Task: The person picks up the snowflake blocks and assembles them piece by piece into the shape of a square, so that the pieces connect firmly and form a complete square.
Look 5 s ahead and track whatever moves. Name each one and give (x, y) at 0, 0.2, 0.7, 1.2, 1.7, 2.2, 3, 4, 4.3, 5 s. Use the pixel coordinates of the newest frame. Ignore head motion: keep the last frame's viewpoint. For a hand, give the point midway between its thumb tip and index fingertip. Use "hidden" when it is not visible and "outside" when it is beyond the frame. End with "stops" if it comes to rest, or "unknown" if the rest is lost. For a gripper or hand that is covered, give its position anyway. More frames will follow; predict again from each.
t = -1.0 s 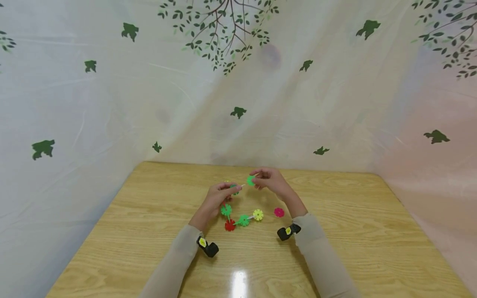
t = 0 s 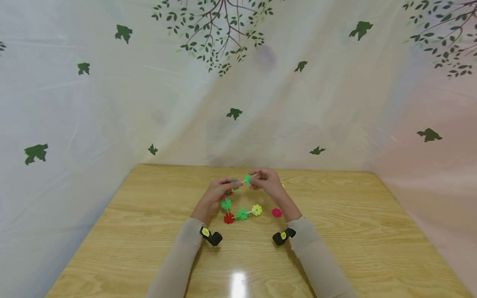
green snowflake block: (247, 180) (247, 180) (246, 182) (247, 181) (246, 182) (246, 182) (246, 183) (243, 181) (243, 180) (236, 172)
left hand: (241, 182) (240, 183) (240, 184) (239, 183) (240, 183) (240, 181) (238, 181) (240, 183) (239, 181) (233, 176)
right hand: (250, 176) (249, 178) (249, 179) (248, 178) (248, 179) (248, 178) (249, 179) (244, 179) (246, 180) (277, 214)

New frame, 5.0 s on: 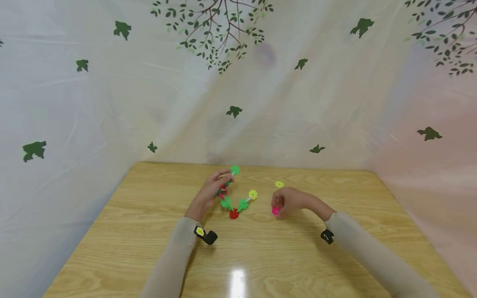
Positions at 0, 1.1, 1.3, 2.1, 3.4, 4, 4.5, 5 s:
multicolored snowflake block assembly: (227, 203) (226, 201) (227, 201) (227, 202) (255, 216) (258, 220) stops
green snowflake block: (236, 170) (234, 171) (234, 170) (236, 171) (247, 182) (248, 186) stops
pink snowflake block: (276, 211) (268, 202) (263, 195) (249, 181) (254, 183) stops
left hand: (232, 174) (231, 173) (231, 173) (231, 173) (248, 185) (247, 190) stops
right hand: (276, 212) (269, 203) (262, 197) (250, 182) (255, 184) (255, 189) stops

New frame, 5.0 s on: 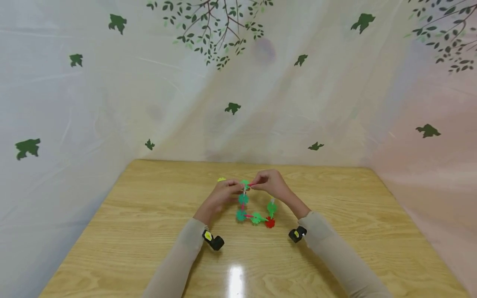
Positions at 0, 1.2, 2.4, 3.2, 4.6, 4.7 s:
yellow snowflake block: (278, 182) (278, 182) (276, 181) (259, 179) (252, 187) (252, 187)
right hand: (252, 186) (266, 177) (277, 182) (260, 177) (253, 182) (253, 183)

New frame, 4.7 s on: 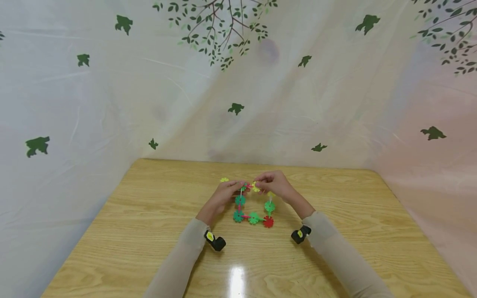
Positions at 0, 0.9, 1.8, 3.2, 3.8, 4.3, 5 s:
multicolored snowflake block assembly: (253, 219) (254, 218) (244, 221) (239, 225) (239, 225) stops
green snowflake block: (243, 189) (243, 188) (229, 189) (224, 192) stops
pink snowflake block: (248, 187) (248, 187) (236, 190) hidden hidden hidden (232, 189)
yellow snowflake block: (255, 187) (254, 186) (243, 191) (239, 195) (239, 195) (240, 194) (239, 190)
yellow snowflake block: (224, 180) (224, 180) (224, 180) (232, 185) (235, 186) (239, 183) (246, 183)
left hand: (247, 183) (248, 182) (239, 190) (236, 195) (236, 195) (237, 192) (237, 189)
right hand: (255, 183) (255, 182) (243, 179) (235, 186) (236, 187) (240, 184) (249, 185)

